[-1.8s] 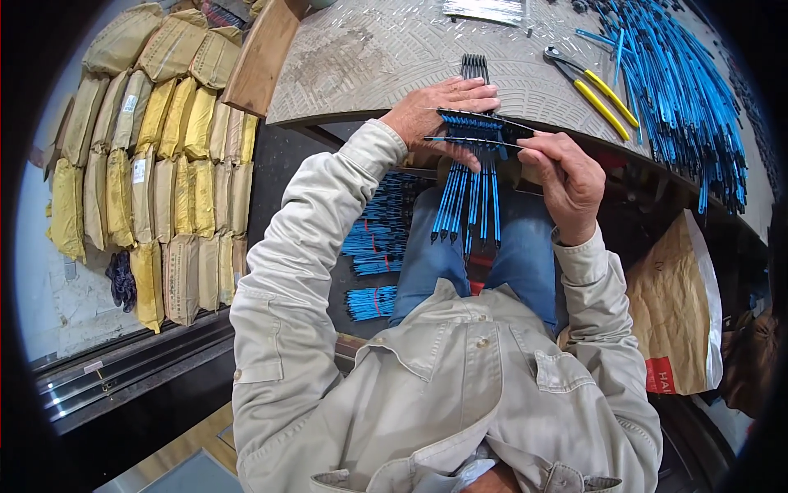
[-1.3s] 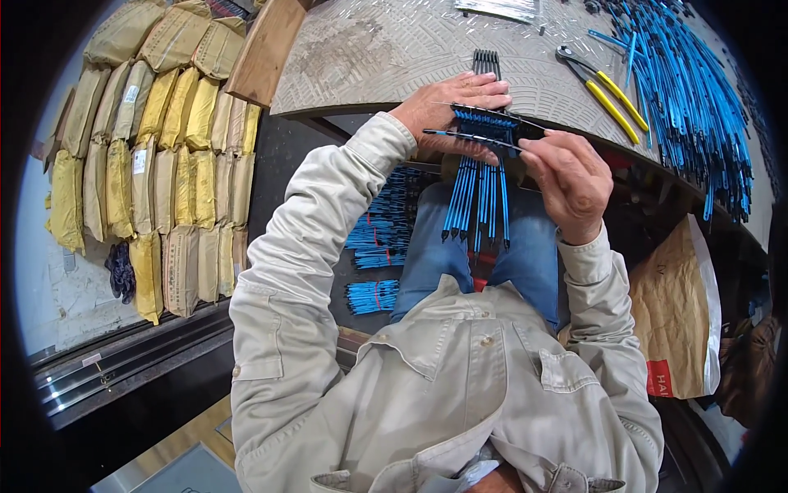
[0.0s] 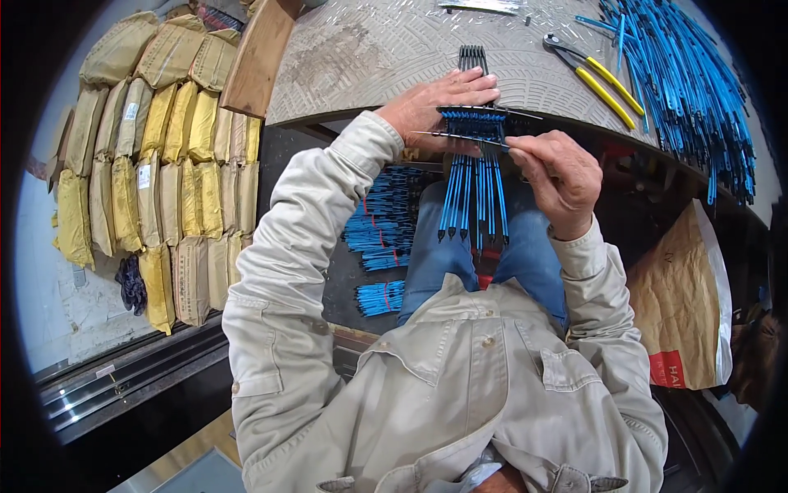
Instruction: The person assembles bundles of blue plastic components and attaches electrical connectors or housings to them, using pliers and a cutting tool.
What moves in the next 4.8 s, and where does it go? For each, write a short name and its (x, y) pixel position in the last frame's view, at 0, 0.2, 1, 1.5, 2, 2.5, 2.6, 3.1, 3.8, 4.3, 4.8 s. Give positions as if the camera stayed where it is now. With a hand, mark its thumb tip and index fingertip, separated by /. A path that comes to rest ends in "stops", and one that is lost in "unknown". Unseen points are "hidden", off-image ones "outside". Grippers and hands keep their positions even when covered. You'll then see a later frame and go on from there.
thin metal wire: hidden hidden hidden (501, 58) (503, 54) (499, 56) (501, 55) (497, 53) (495, 54) (478, 49) (468, 50)
left hand: (470, 147)/(500, 96) (464, 133)/(496, 90) (459, 151)/(498, 95) (463, 149)/(498, 92) (445, 141)/(494, 95) (462, 118)/(495, 96) (465, 118)/(495, 96) (467, 132)/(491, 95) (469, 140)/(491, 95) (461, 134)/(494, 94) (464, 150)/(497, 91)
right hand: (517, 153)/(513, 141) (539, 153)/(530, 140) outside (530, 67)/(520, 59) (539, 66)/(526, 57) (536, 67)/(522, 60) (536, 66)/(523, 59) (518, 58)/(518, 53) (518, 59)/(513, 52) (494, 52)/(493, 48) (492, 50)/(493, 44)

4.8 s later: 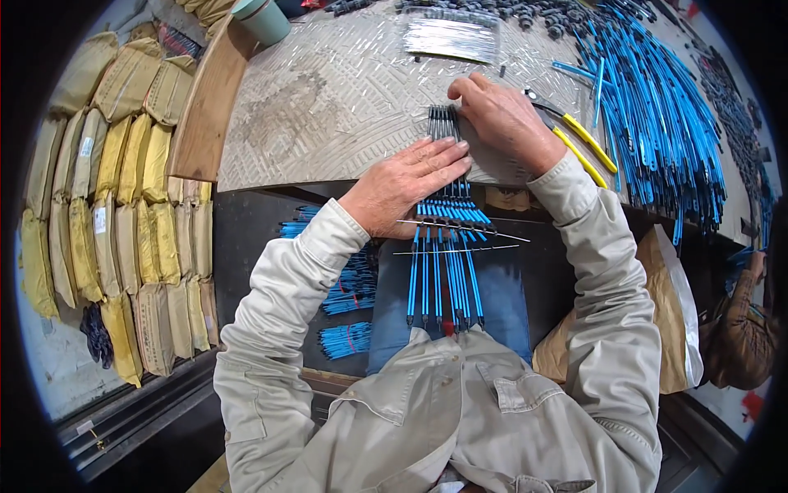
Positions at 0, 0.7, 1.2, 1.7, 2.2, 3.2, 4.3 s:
bundle of blue umbrella ribs: (446, 219) (436, 222) (443, 217) (454, 199) (455, 205) (523, 301) (520, 323)
left hand: (432, 222)/(469, 160) (456, 228)/(464, 150) (464, 197)/(469, 144) (474, 203)/(473, 159) (458, 189)/(461, 163) (494, 234)/(502, 226) (477, 230)/(488, 215)
right hand: (464, 108)/(465, 100) (483, 283)/(480, 250) (453, 221)/(449, 197) (545, 194)/(573, 153) (432, 191)/(428, 162) (519, 279)/(504, 264) (515, 308)/(497, 303)

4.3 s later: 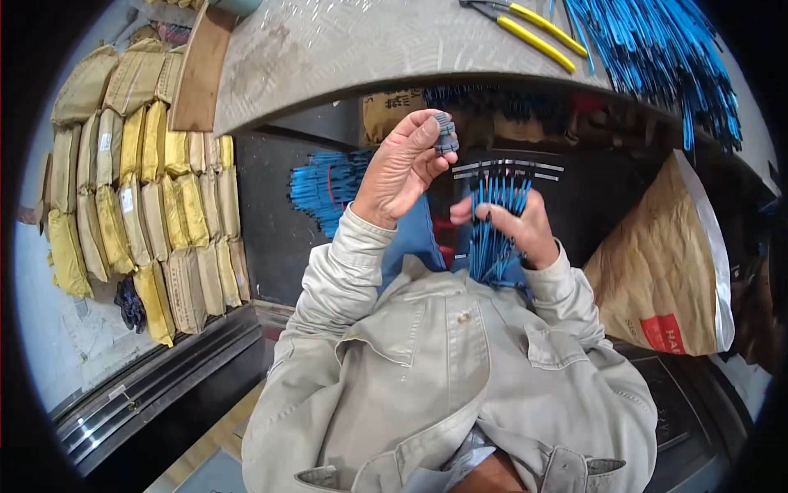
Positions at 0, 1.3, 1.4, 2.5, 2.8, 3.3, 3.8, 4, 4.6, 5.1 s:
bundle of blue umbrella ribs: (495, 228) (474, 265) (475, 265) (483, 252) (484, 254) (492, 252) (493, 262) (502, 259) (481, 257) (474, 271)
grey notched plastic hub: (443, 133) (424, 190) (428, 190) (452, 184) (450, 190) (461, 192) (453, 202) (478, 190) (452, 194) (440, 207)
left hand: (424, 123)/(445, 114) (396, 181)/(428, 167) (396, 181)/(428, 165) (451, 213)/(446, 169) (451, 220)/(445, 175) (461, 220)/(460, 176) (464, 236)/(452, 189) (484, 222)/(473, 176) (455, 215)/(451, 180) (439, 226)/(441, 193)
right hand: (484, 208)/(468, 205) (456, 245)/(444, 224) (457, 244)/(445, 222) (465, 234)/(459, 211) (464, 239)/(459, 216) (475, 241)/(473, 221) (471, 246)/(467, 226) (485, 244)/(478, 225) (465, 236)/(468, 220) (456, 244)/(467, 216)

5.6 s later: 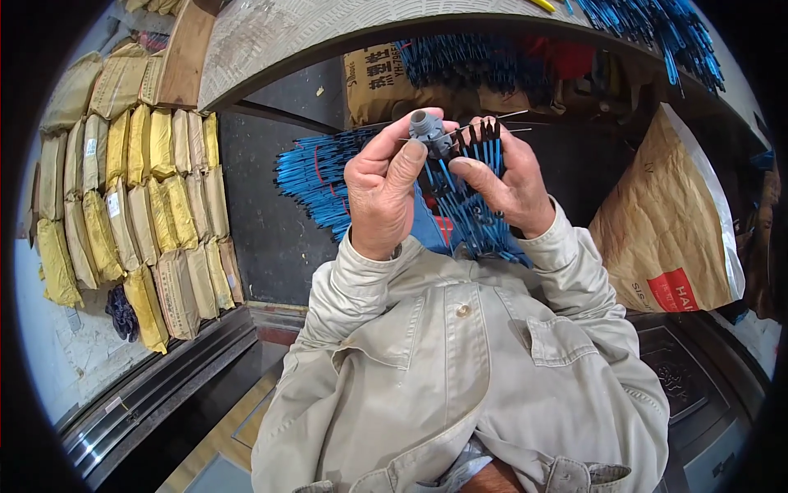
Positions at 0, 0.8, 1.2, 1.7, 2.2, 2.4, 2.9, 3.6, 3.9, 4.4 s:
bundle of blue umbrella ribs: (475, 195) (486, 214) (486, 219) (486, 226) (490, 241) (505, 248) (476, 205) (483, 187) (479, 182) (474, 184)
grey notched plastic hub: (427, 131) (444, 162) (435, 172) (445, 195) (450, 212) (467, 230) (470, 134) (422, 123) stops
left hand: (421, 145)/(429, 112) (430, 182)/(445, 142) (419, 190)/(443, 150) (427, 214)/(453, 169) (433, 228)/(454, 184) (435, 248)/(471, 203) (477, 163)/(470, 108) (433, 144)/(424, 108) (431, 141)/(420, 105) (438, 149)/(426, 104)
right hand: (453, 171)/(464, 148) (466, 201)/(467, 151) (466, 194)/(467, 175) (485, 205)/(463, 165) (480, 226)/(470, 198) (493, 245)/(487, 215) (468, 167)/(492, 153) (451, 155)/(457, 140) (452, 146)/(451, 119) (449, 159)/(448, 124)

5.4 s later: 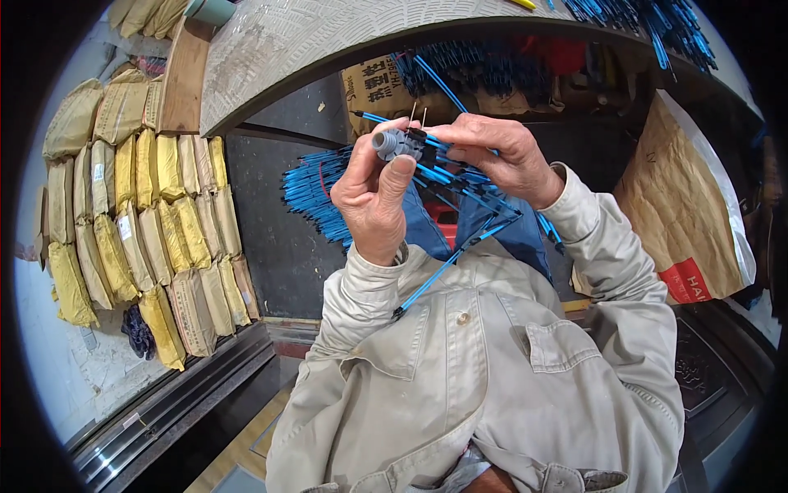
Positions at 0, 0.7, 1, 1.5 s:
left hand: (412, 160)/(400, 124) (429, 168)/(414, 129) (408, 169)/(409, 133) (407, 173)/(405, 133)
right hand: (458, 158)/(433, 135) (465, 183)/(441, 157) (458, 174)/(444, 154) (464, 169)/(446, 160)

